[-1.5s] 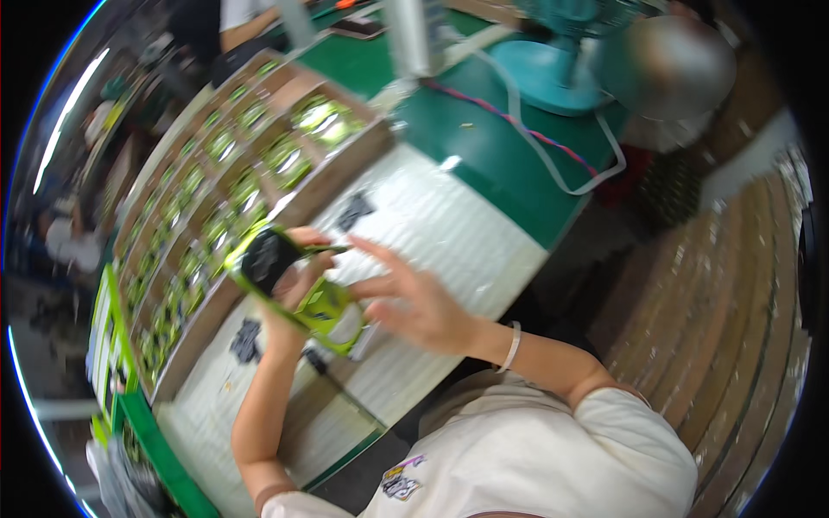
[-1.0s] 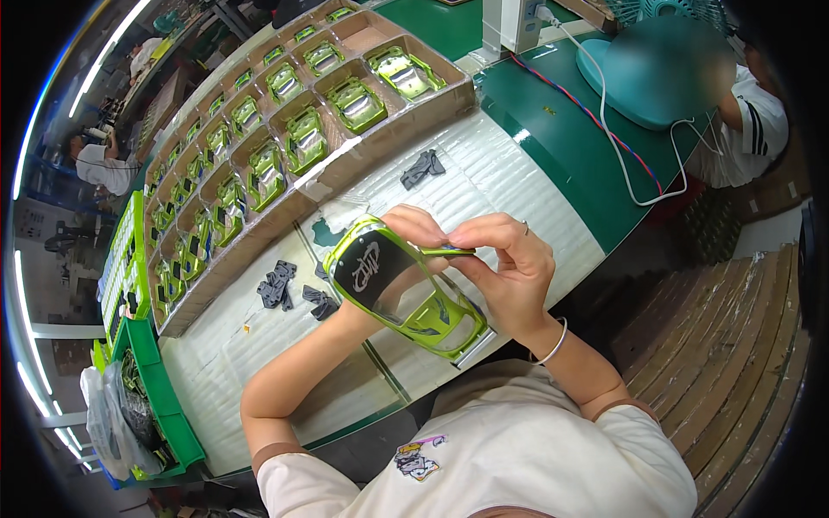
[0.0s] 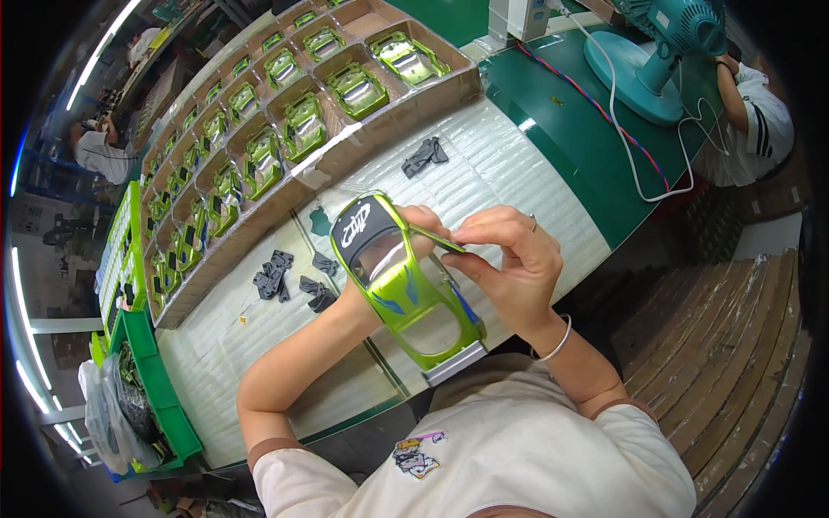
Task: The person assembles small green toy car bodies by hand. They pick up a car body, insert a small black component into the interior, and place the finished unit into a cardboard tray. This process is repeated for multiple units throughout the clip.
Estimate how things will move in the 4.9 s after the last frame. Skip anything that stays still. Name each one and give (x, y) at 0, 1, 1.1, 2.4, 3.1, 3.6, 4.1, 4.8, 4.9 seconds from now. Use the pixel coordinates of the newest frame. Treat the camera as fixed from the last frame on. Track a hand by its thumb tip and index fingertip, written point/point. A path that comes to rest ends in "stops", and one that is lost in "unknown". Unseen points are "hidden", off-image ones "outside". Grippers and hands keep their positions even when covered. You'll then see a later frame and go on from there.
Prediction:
green toy car body: (407, 287) (422, 282) (417, 272) (509, 269) (483, 285) (477, 286) (489, 281) (500, 240) (497, 236)
left hand: (426, 245)/(431, 233) (449, 251)/(442, 229) (447, 240)/(440, 217) (440, 272)/(448, 229) (445, 258)/(442, 228) (441, 246)/(434, 233) (437, 253)/(432, 225) (471, 316)/(463, 213) (474, 313)/(462, 205)
right hand: (442, 257)/(455, 235) (454, 258)/(464, 216) (453, 255)/(465, 202) (560, 314)/(465, 193) (521, 341)/(434, 203) (525, 356)/(438, 205) (554, 338)/(460, 198) (537, 298)/(489, 167) (540, 285)/(488, 159)

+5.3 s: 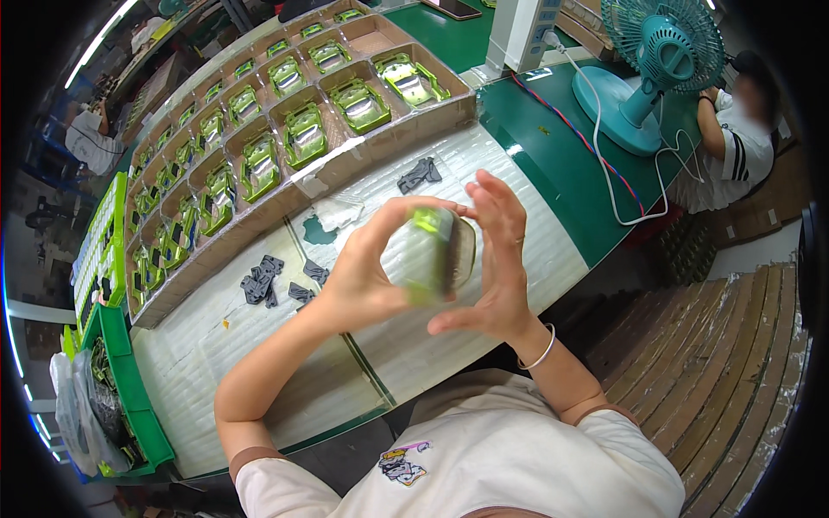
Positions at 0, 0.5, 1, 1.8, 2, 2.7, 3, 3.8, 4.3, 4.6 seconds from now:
green toy car body: (437, 254) (411, 247) (416, 240) (376, 36) stops
green toy car body: (347, 14) (347, 14) (347, 14) (347, 14) (348, 15) (351, 18) outside (494, 214) (537, 200) (478, 219)
left hand: (447, 306)/(444, 209) (412, 319)/(419, 198) (423, 302)/(425, 189) (385, 21)/(335, 26) (362, 15)/(337, 21) (345, 10)/(316, 16) outside (423, 197)/(430, 180) (442, 181)/(416, 176) (417, 193)/(411, 182)
right hand: (419, 323)/(471, 192) (435, 303)/(513, 210) (439, 307)/(521, 193) (444, 278)/(457, 223) (454, 283)/(452, 233) (483, 283)/(471, 264) (513, 225)/(484, 188) (477, 244)/(502, 178) (515, 212)/(551, 171) (458, 249)/(494, 180)

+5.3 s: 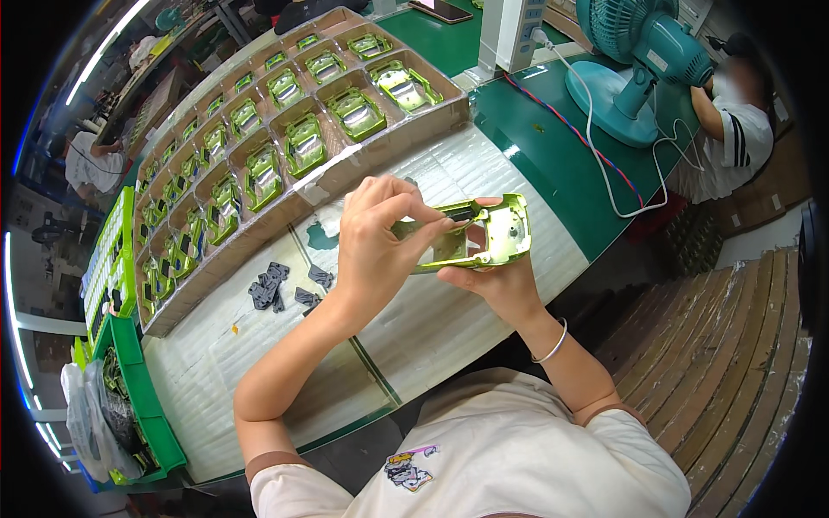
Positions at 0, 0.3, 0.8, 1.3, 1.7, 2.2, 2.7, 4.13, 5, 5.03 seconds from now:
green toy car body: (464, 236) (458, 244) (463, 246) (461, 247) (469, 232) (475, 235) (489, 221) (460, 248) (420, 275) (420, 278)
small black plastic insert: (456, 214) (448, 222) (452, 225) (448, 226) (455, 212) (461, 212) (487, 201) (450, 224) hidden hidden
left hand: (442, 229)/(430, 222) (432, 224)/(418, 212) (447, 232)/(449, 214) (446, 236)/(450, 214) (441, 235)/(447, 188) (434, 230)/(435, 191) (389, 208)/(390, 186) (446, 234)/(447, 218) (438, 253)/(432, 230) (439, 255)/(432, 233)
right hand: (437, 278)/(468, 202) (425, 289)/(462, 215) (424, 289)/(462, 218) (424, 290)/(455, 221) (448, 274)/(467, 186) (458, 279)/(472, 184) (479, 246)/(511, 177) (432, 295)/(459, 216) (445, 253)/(451, 221) (444, 255)/(452, 225)

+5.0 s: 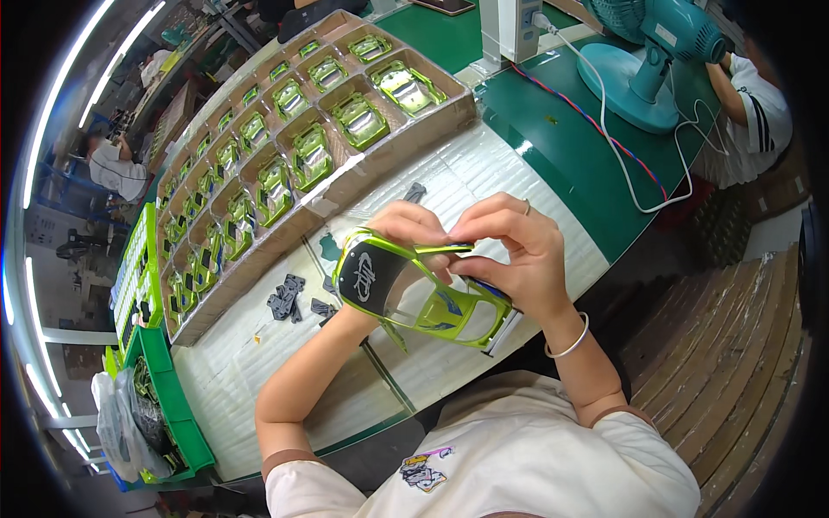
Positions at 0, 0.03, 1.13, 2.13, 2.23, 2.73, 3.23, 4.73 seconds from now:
green toy car body: (421, 291) (421, 294) (431, 261) (549, 215) (552, 211) (470, 285) (458, 318) (495, 299)
small black plastic insert: hidden hidden (329, 283) (329, 283) (328, 286) (386, 309) (416, 363) hidden
left hand: (443, 265)/(435, 243) (445, 267)/(435, 246) (440, 239)/(437, 206) (344, 260)/(343, 251) (336, 288)/(334, 277) (392, 313)/(389, 295) (405, 362)/(420, 344) (444, 366)/(421, 281)
right hand: (450, 265)/(452, 233) (449, 267)/(453, 238) (441, 343)/(465, 189) (545, 228)/(536, 168) (543, 231)/(535, 165) (427, 341)/(434, 245) (427, 365)/(411, 308) (439, 292)/(448, 273)

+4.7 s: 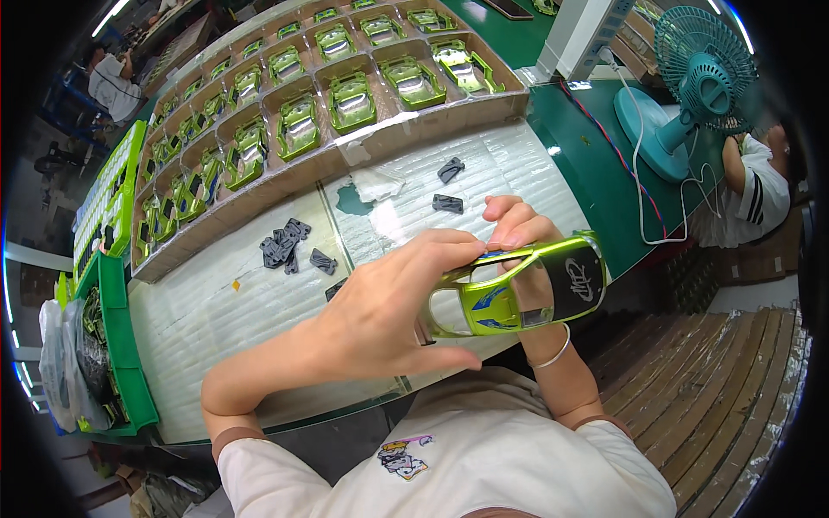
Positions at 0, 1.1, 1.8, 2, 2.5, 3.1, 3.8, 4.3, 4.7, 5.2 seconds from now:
green toy car body: (512, 287) (505, 304) (459, 221) (459, 206) (537, 226) outside stops
green toy car body: (364, 3) (364, 3) (364, 3) (364, 3) (364, 3) outside outside (499, 215) (541, 202) (503, 264)
small black plastic insert: (448, 203) (448, 203) (448, 203) (448, 203) (448, 203) (448, 203) (448, 203) (452, 211) (454, 217) (443, 281)
left hand: (474, 342)/(478, 248) (453, 339)/(478, 263) (427, 272)/(422, 191) (425, 257)/(431, 197) (514, 245)/(506, 174) outside outside (453, 239)/(468, 199) (442, 228)/(455, 207) (424, 267)/(457, 261)
right hand: (489, 264)/(500, 247) (479, 296)/(498, 261) (457, 290)/(452, 196) (488, 282)/(465, 196) (557, 273)/(537, 173) (519, 258)/(505, 243) (537, 234)/(517, 212) (515, 216)/(509, 177) (537, 225)/(583, 170) (471, 316)/(521, 220)

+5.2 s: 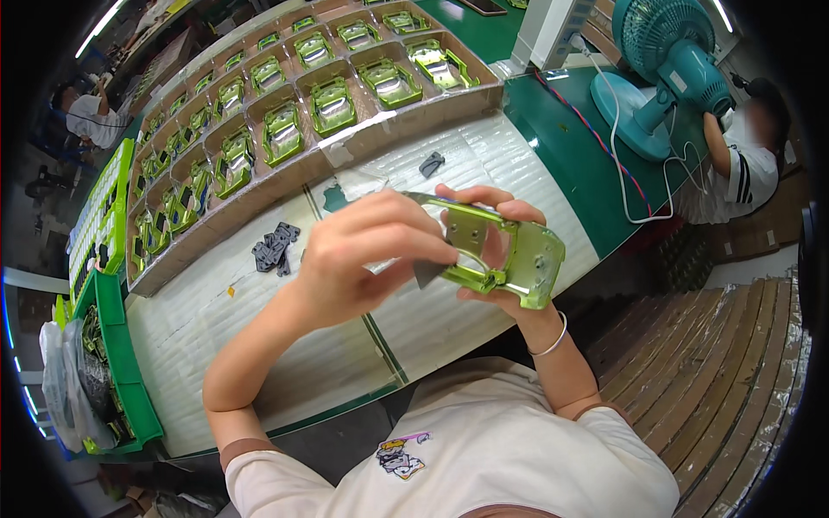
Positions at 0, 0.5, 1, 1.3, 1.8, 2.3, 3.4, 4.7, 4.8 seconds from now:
green toy car body: (486, 249) (467, 267) (469, 274) (462, 259) (457, 249) (448, 254) (445, 252) (395, 261) (388, 259)
small black plastic insert: (429, 269) (465, 299) (461, 290) (450, 227) (439, 228) (434, 233) (435, 227) hidden hidden
left hand: (410, 258)/(440, 249) (433, 319)/(458, 291) (423, 301)/(444, 288) (392, 270)/(418, 237) (388, 267)/(414, 243) (413, 262)/(428, 249) (417, 243)/(416, 230) (407, 244)/(408, 221) (408, 252)/(401, 222)
right hand: (459, 302)/(498, 204) (457, 315)/(483, 237) (454, 326)/(476, 237) (441, 315)/(454, 210) (439, 295)/(452, 204) (434, 300)/(444, 210) (418, 303)/(440, 218) (457, 233)/(439, 191) (447, 246)/(426, 216)

